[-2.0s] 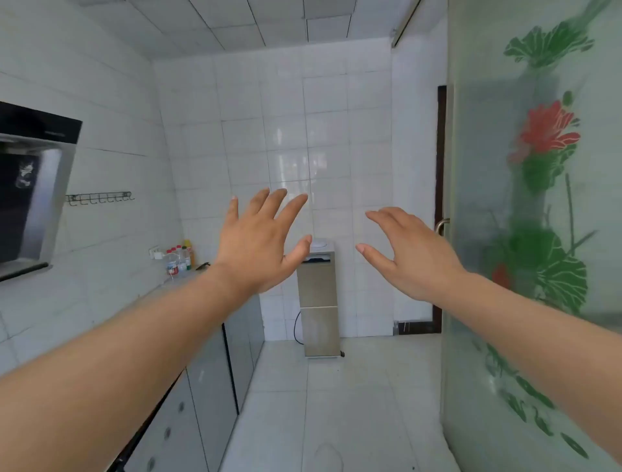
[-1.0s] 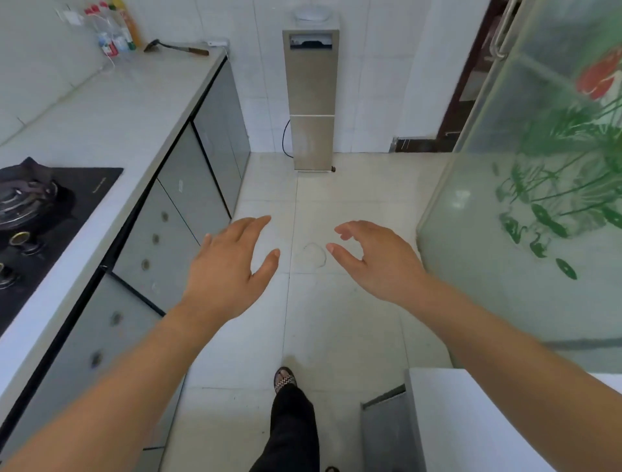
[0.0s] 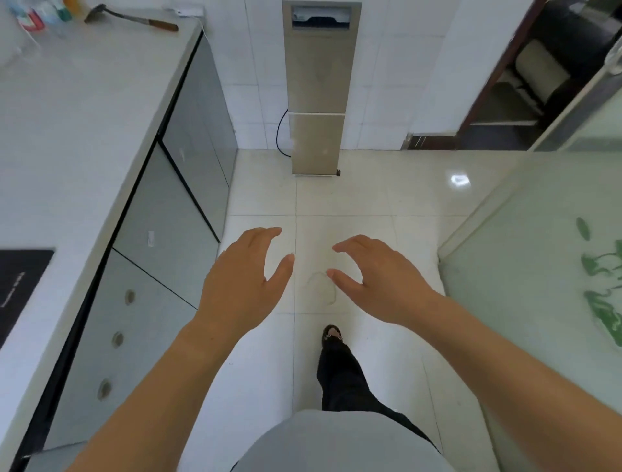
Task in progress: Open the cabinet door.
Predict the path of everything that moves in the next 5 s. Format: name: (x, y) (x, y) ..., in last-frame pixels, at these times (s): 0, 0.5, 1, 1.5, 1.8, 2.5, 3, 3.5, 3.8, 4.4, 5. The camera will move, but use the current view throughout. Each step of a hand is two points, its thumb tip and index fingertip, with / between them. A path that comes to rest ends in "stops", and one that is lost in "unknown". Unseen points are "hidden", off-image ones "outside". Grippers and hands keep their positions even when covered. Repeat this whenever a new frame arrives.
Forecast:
left hand: (289, 253)/(280, 225) (261, 108)/(250, 101) (192, 36)/(180, 33) (148, 25)/(138, 24) (131, 49)/(117, 49) (146, 75)/(129, 78) (181, 105)/(168, 108) (181, 150)/(165, 144) (172, 159)/(155, 147) (172, 163)/(152, 149) (174, 154)/(157, 139)
right hand: (326, 267)/(330, 241) (287, 107)/(286, 94) (211, 31)/(210, 24) (171, 14)/(167, 8) (149, 30)/(141, 29) (165, 61)/(154, 64) (191, 88)/(181, 89) (186, 129)/(177, 126) (180, 135)/(168, 124) (174, 144)/(162, 125) (184, 143)/(174, 125)

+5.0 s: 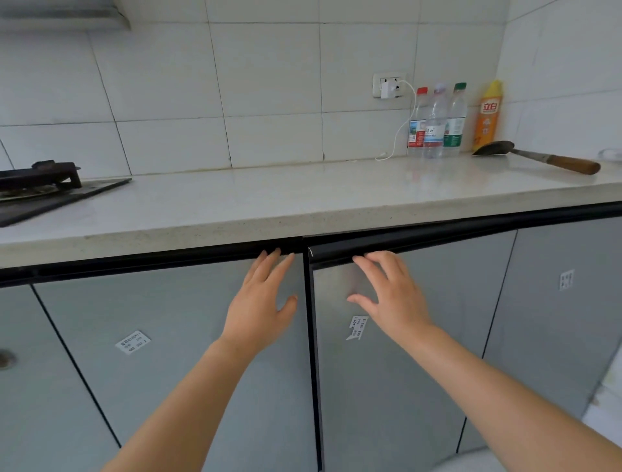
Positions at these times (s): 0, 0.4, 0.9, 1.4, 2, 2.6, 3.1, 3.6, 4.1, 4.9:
grey cabinet door with black trim: (403, 350) (414, 379) (413, 386) (408, 394) (470, 471) outside outside outside outside (540, 405)
left hand: (294, 290)/(291, 248) (319, 342)/(316, 316) (340, 363)/(342, 346) (344, 368)/(345, 351) (440, 464)/(434, 428) outside outside outside outside (477, 398)/(471, 359)
right hand: (349, 298)/(358, 259) (363, 312)/(373, 270) (372, 318)/(384, 277) (358, 286)/(371, 259) (445, 350)/(459, 307) outside outside outside outside (551, 378)/(554, 339)

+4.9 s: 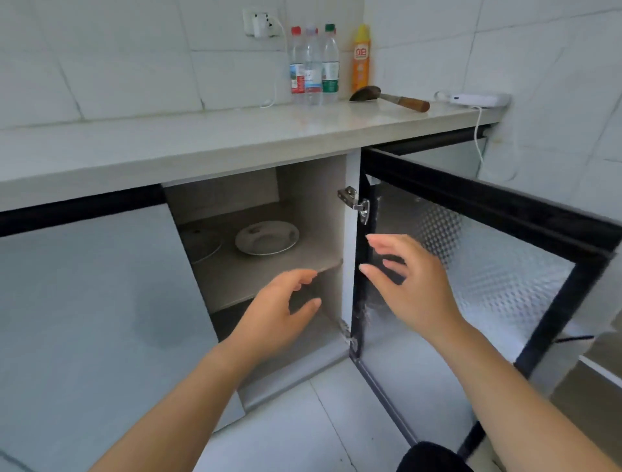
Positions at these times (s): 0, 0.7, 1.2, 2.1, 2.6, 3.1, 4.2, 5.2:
grey cabinet door with black trim: (102, 331) (102, 331) (70, 358) (83, 375) (94, 393) (79, 421) outside outside
left hand: (320, 297)/(318, 269) (121, 312)/(115, 281) (82, 285)/(72, 253) (48, 228)/(46, 215) (35, 238)/(36, 222) outside outside unknown
right hand: (363, 266)/(364, 237) (175, 272)/(186, 243) (154, 250)/(167, 229) (162, 277)/(164, 264) (156, 294)/(146, 277) (115, 363)/(104, 346) outside unknown

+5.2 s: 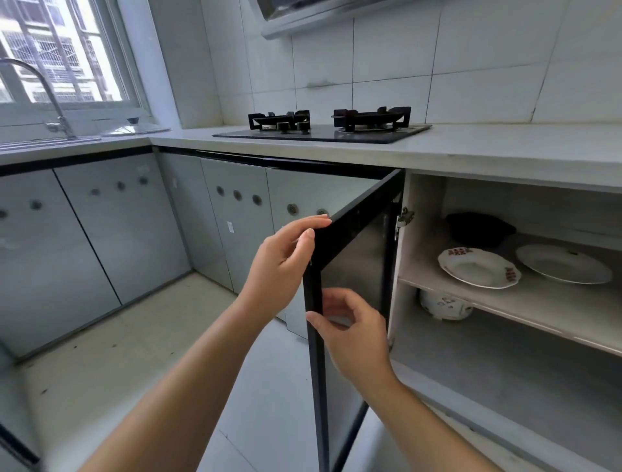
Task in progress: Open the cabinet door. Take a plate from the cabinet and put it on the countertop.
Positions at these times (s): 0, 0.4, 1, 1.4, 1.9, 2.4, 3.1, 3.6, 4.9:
grey cabinet door with black trim: (355, 316) (347, 317) (333, 318) (367, 301) stops
white scalloped plate with red pattern: (478, 268) (478, 268) (478, 268) (478, 268) (478, 268) (478, 268) (478, 267) (494, 280) (505, 296)
left hand: (309, 228)/(332, 219) (292, 222)/(316, 216) (343, 228)/(350, 220) (482, 277)/(484, 263) (570, 324)/(563, 308) (486, 312)/(479, 300) (472, 316)/(463, 290) (472, 314)/(458, 288) (476, 293)/(474, 273)
right hand: (305, 312)/(312, 300) (290, 303)/(295, 290) (371, 295)/(379, 275) (524, 332)/(540, 315) (611, 361)/(616, 345) (513, 293)/(514, 285) (495, 292)/(497, 291) (517, 306)/(518, 304) (538, 310)/(546, 293)

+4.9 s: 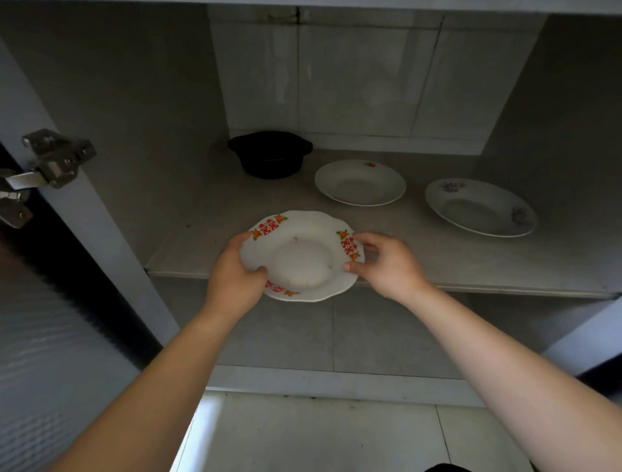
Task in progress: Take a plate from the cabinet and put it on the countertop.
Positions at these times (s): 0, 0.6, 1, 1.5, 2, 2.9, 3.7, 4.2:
white scalloped plate with red pattern: (302, 256) (302, 261) (311, 268) (289, 299) hidden hidden hidden hidden
left hand: (262, 267)/(255, 233) (258, 271)/(260, 248) (266, 278)/(264, 248) (228, 313)/(233, 273) unknown
right hand: (342, 265)/(349, 235) (344, 258)/(349, 243) (359, 265)/(361, 245) (356, 304)/(355, 278) unknown

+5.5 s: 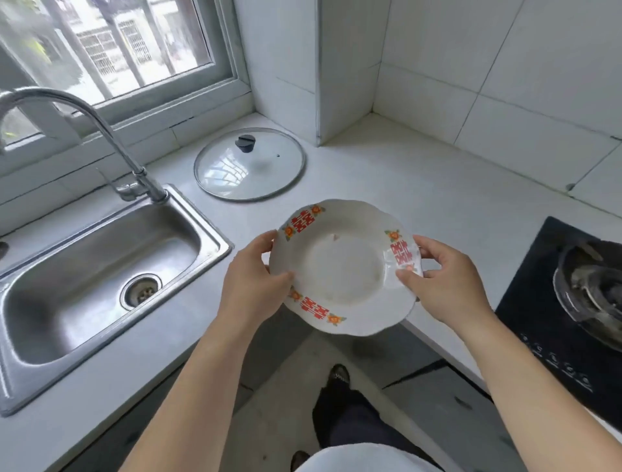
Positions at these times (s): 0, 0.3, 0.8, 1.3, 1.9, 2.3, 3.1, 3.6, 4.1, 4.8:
white scalloped plate with red pattern: (345, 267) (349, 191) (366, 165) (373, 168) (377, 164) (376, 166) (372, 136) (376, 115) (379, 111) (383, 99)
left hand: (287, 274)/(282, 226) (301, 204)/(306, 170) (334, 178)/(336, 167) (339, 186)/(336, 174) (357, 195)/(356, 180) (368, 209)/(365, 202) (364, 172)/(364, 174) (367, 145)/(370, 147) (369, 146)/(372, 143) (372, 151)/(376, 143)
right hand: (397, 270)/(401, 237) (390, 206)/(391, 187) (395, 184)/(394, 173) (397, 185)/(396, 175) (382, 198)/(382, 190) (379, 209)/(377, 207) (376, 171)/(374, 172) (379, 148)/(379, 148) (383, 145)/(382, 146) (394, 156)/(398, 155)

